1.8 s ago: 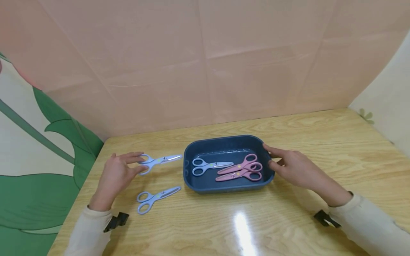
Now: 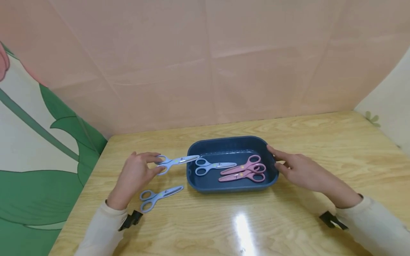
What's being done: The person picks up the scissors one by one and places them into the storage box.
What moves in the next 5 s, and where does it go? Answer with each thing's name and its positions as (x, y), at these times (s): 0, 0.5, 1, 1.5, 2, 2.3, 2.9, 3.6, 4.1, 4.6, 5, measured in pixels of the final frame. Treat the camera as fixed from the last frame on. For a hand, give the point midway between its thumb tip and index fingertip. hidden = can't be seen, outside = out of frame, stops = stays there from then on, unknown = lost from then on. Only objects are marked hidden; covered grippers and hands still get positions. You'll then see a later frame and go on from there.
light blue scissors: (176, 161) (181, 161) (188, 160) (195, 162) (197, 163) (199, 163) (203, 166) (208, 166) (210, 164) stops
left hand: (171, 166) (175, 165) (182, 164) (190, 164) (192, 165) (195, 164) (198, 165) (202, 166) (203, 165) stops

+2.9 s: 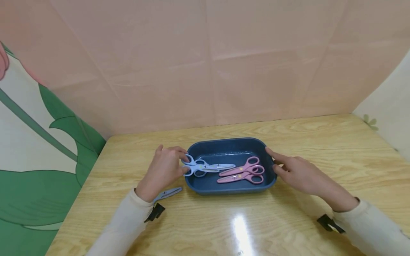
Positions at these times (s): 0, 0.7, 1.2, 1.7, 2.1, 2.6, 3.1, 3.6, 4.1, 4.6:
light blue scissors: (202, 167) (206, 168) (208, 166) (209, 165) (209, 166) (210, 167) (210, 167) (211, 168) (211, 171) (214, 172)
left hand: (196, 167) (200, 168) (202, 167) (203, 166) (204, 167) (207, 169) (207, 170) (207, 172) (208, 176) (210, 179)

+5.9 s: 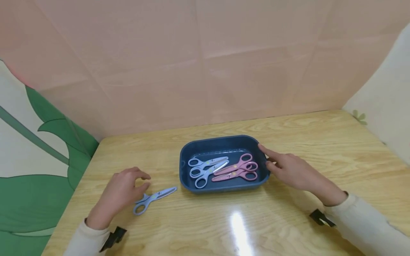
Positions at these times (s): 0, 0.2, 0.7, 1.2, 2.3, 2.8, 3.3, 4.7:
light blue scissors: (154, 198) (154, 198) (154, 198) (154, 197) (156, 188) (158, 186) stops
left hand: (158, 183) (152, 191) (147, 206) (148, 206) (151, 192) (157, 189) (160, 188) (160, 187)

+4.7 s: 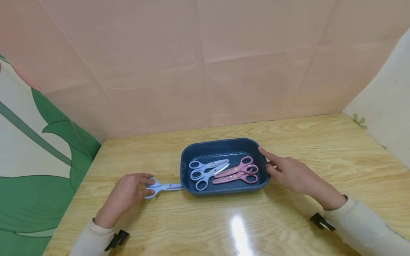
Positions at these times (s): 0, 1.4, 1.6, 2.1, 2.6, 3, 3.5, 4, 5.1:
light blue scissors: (162, 188) (160, 186) (159, 185) (158, 183) (158, 182) (157, 180) (156, 177) (153, 174) (159, 174)
left hand: (161, 189) (159, 187) (159, 186) (157, 184) (156, 184) (155, 183) (154, 180) (150, 178) (156, 178)

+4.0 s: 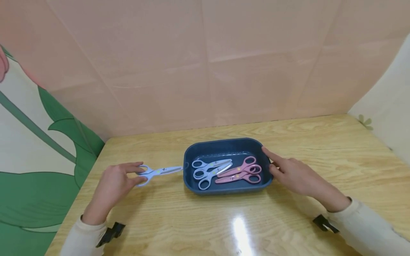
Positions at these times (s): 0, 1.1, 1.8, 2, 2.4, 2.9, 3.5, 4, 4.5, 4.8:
light blue scissors: (156, 173) (163, 173) (169, 169) (171, 168) (172, 165) (174, 163) (177, 160) (181, 158) (186, 159) (190, 159)
left hand: (153, 177) (159, 177) (164, 174) (166, 173) (168, 170) (170, 167) (173, 165) (177, 162) (181, 162) (185, 163)

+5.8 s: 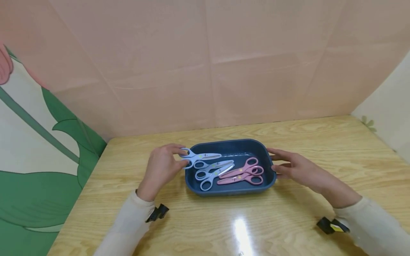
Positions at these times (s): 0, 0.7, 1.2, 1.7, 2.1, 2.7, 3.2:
light blue scissors: (198, 157) (208, 159) (210, 163) (213, 165) (215, 165) (220, 165) hidden
left hand: (196, 159) (205, 160) (208, 164) (211, 165) (212, 165) (217, 165) unknown

